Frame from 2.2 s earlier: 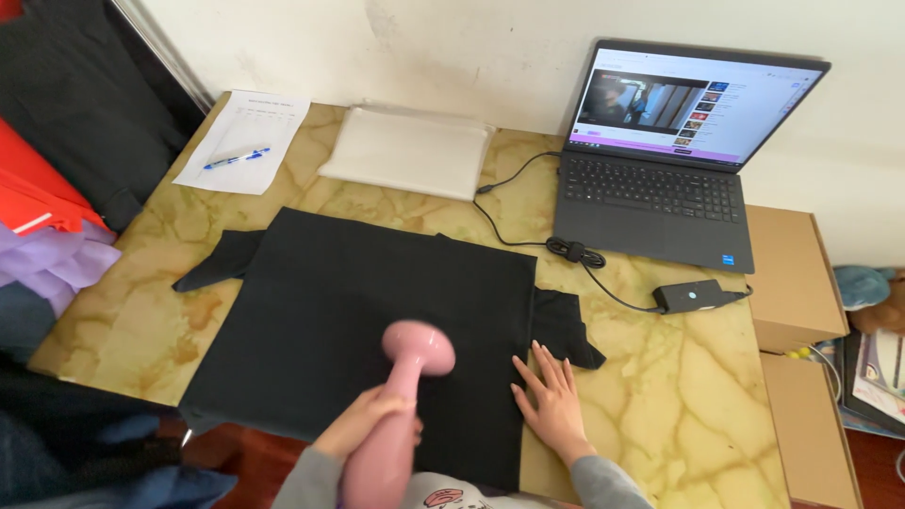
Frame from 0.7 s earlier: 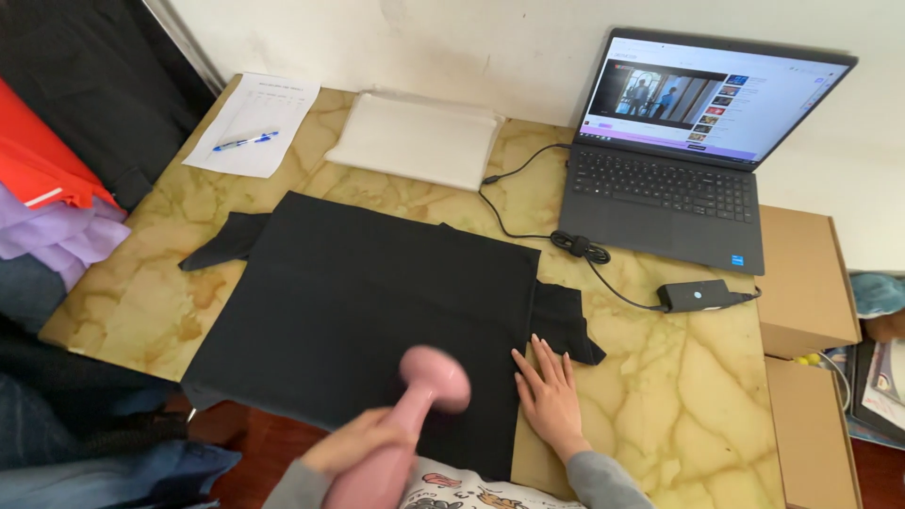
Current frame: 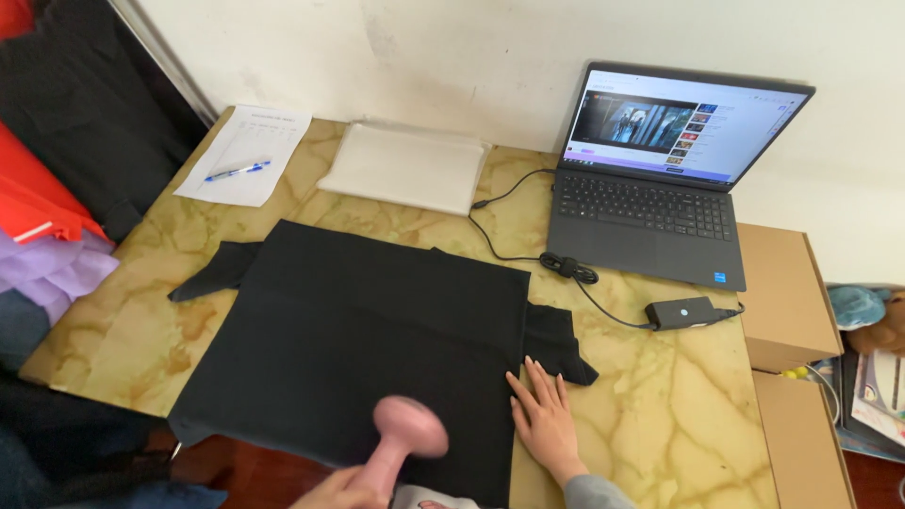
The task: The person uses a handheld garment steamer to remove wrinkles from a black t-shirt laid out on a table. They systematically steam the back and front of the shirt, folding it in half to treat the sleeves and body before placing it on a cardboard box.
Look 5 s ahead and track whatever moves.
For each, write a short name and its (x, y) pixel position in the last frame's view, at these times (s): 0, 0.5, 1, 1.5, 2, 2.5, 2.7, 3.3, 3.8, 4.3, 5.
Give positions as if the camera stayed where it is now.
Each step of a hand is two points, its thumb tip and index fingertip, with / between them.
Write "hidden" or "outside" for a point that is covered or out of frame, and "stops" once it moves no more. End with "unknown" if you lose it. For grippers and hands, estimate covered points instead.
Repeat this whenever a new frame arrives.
pink handheld garment steamer: (385, 464) (423, 406) (400, 439) (400, 424) (403, 413) (393, 450) (396, 439) (437, 459) (613, 446) (625, 459) (665, 461)
left hand: (377, 493)/(410, 417) (439, 396)/(443, 400) (422, 407)/(416, 477) (410, 432)/(411, 438) (416, 409)/(420, 410) (410, 418)/(413, 423) (410, 418)/(413, 423) (458, 469)/(460, 459) (633, 463)/(643, 452) (431, 389)/(436, 378) (227, 367)/(216, 386)
right hand: (513, 400)/(507, 373) (515, 399)/(507, 373) (516, 402)/(509, 376) (515, 402)/(507, 376) (515, 401)/(507, 376) (512, 400)/(505, 374) (512, 401)/(504, 374) (534, 429)/(519, 437) (614, 422)/(618, 420) (598, 438)/(616, 429) (507, 439)/(539, 453)

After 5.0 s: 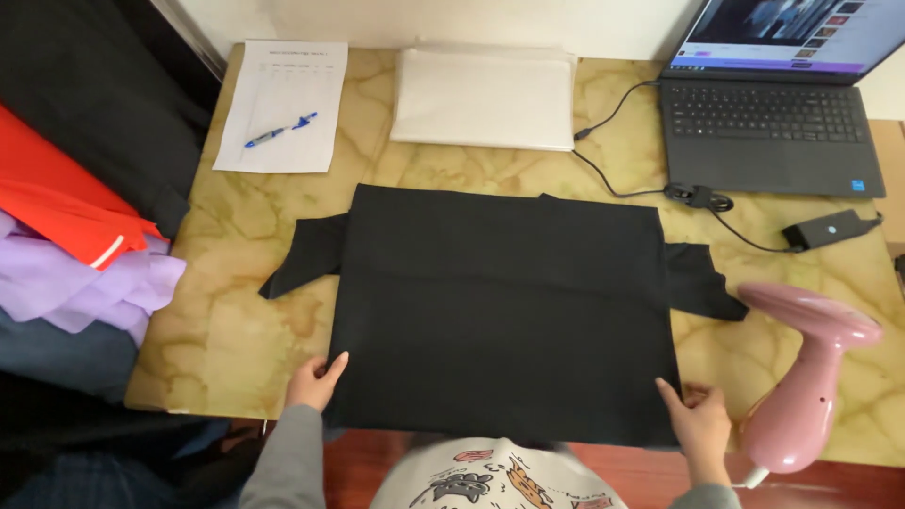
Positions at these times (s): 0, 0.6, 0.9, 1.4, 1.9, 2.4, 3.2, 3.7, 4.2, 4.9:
pink handheld garment steamer: (806, 382) (806, 382) (806, 382) (806, 382) (806, 382) (806, 382) (780, 386) (607, 319) (620, 322) (647, 355)
black t-shirt: (502, 311) (507, 289) (509, 268) (511, 244) (498, 257) stops
left hand: (345, 357)/(335, 377) (305, 296)/(307, 303) (349, 207)/(346, 213) (408, 201)/(383, 180) (414, 238)/(399, 203) (463, 280)/(446, 245) (467, 291)/(447, 252) (560, 267)/(549, 224) (564, 267)/(548, 221) (561, 266)/(560, 228)
right hand: (662, 383)/(690, 390) (747, 342)/(735, 345) (690, 248)/(697, 253) (629, 208)/(655, 198) (630, 235)/(641, 207) (551, 291)/(558, 258) (767, 353)/(812, 350) (595, 276)/(644, 237) (600, 263)/(650, 227) (628, 300)/(666, 259)

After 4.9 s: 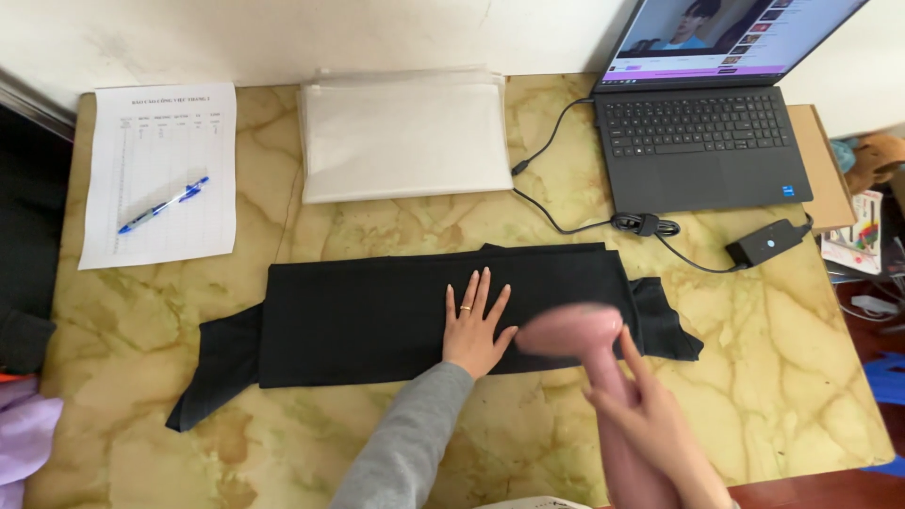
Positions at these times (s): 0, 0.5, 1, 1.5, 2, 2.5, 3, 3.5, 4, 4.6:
pink handheld garment steamer: (612, 403) (608, 335) (612, 339) (655, 404) (579, 356) (532, 373) (539, 411) (506, 410) (478, 395) (516, 497)
left hand: (515, 327)/(508, 285) (539, 374)/(548, 338) (535, 370)/(534, 319) (534, 370)/(542, 331) (428, 331)/(409, 295) (432, 374)/(405, 339) (395, 379)/(387, 334) (377, 410)/(362, 362) stops
right hand: (591, 392)/(623, 329) (590, 311)/(636, 261) (595, 321)/(636, 267) (639, 388)/(672, 327) (545, 351)/(584, 280) (493, 377)/(526, 304) (483, 426)/(525, 351) (425, 433)/(475, 350) (392, 415)/(447, 337) outside/(470, 424)

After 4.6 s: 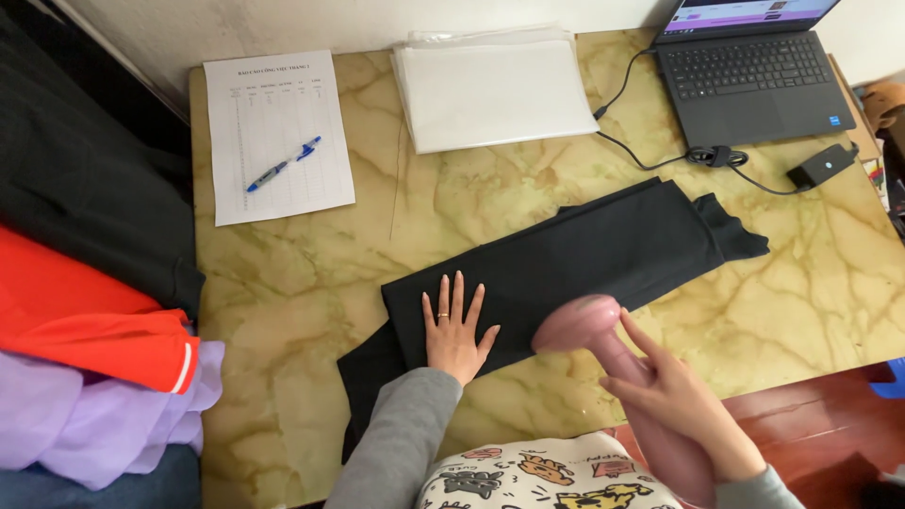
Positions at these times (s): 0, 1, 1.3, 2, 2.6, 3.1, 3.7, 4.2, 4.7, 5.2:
pink handheld garment steamer: (636, 393) (563, 353) (593, 400) (503, 344) (556, 399) (482, 358) (531, 403) (597, 359) (640, 361) (607, 306)
left hand: (499, 325)/(482, 284) (468, 328)/(455, 296) (465, 334)/(453, 299) (445, 356)/(413, 325) (435, 355)/(413, 323) (432, 364)/(404, 335) (431, 368)/(388, 343) (475, 344)/(454, 306) (423, 328)/(413, 293) (626, 289)/(605, 290)
right hand: (606, 384)/(619, 310) (530, 350)/(550, 277) (568, 402)/(573, 325) (467, 341)/(489, 268) (532, 396)/(531, 316) (452, 355)/(456, 276) (508, 415)/(498, 327) (576, 354)/(597, 280) (623, 363)/(652, 293) (623, 291)/(637, 250)

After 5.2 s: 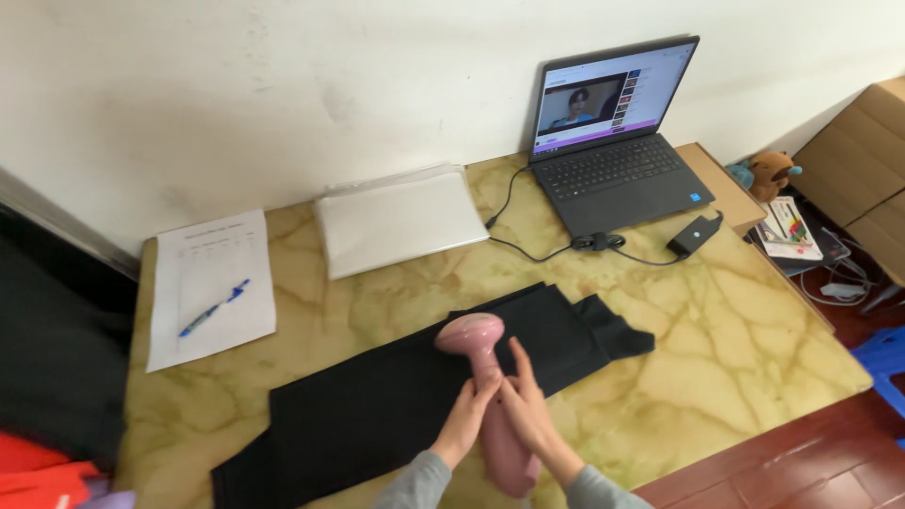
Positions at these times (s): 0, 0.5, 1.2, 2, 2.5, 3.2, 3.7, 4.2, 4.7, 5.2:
pink handheld garment steamer: (492, 396) (484, 406) (553, 365) (499, 418) (490, 409) (597, 357) (473, 431) (651, 354) (472, 422) (615, 358)
black t-shirt: (431, 393) (431, 393) (431, 393) (464, 371) (540, 361) (602, 357) stops
left hand: (498, 377)/(496, 380) (504, 403)/(486, 398) (569, 356)/(558, 357) (526, 413)/(501, 419) (515, 421)/(502, 416) (629, 370)/(604, 354) (499, 440)/(483, 437) (688, 374)/(650, 357) (499, 429)/(485, 428) (650, 365)/(614, 353)
right hand: (500, 379)/(513, 338) (570, 326)/(568, 304) (597, 340)/(588, 318) (571, 333)/(581, 302) (643, 376)/(623, 338) (684, 365)/(681, 338) stops

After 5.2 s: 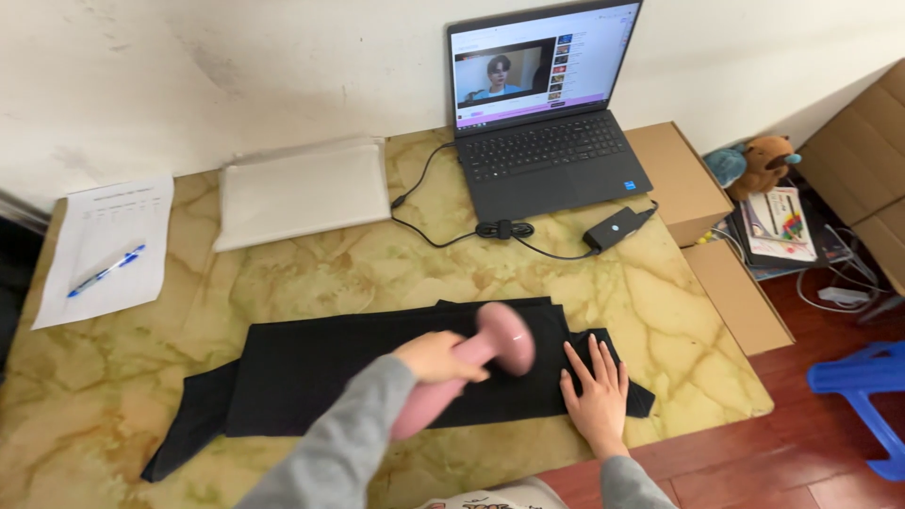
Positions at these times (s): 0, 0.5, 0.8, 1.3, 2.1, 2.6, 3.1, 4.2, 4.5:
pink handheld garment steamer: (460, 365) (370, 384) (253, 421) (445, 380) (288, 428) (482, 376) (370, 393) (480, 383) (356, 391)
left hand: (485, 377)/(469, 358) (395, 391)/(390, 386) (276, 425)/(271, 431) (464, 398)/(455, 384) (304, 445)/(301, 443) (502, 395)/(487, 376) (393, 407)/(388, 402) (501, 404)/(486, 386) (370, 417)/(362, 407)

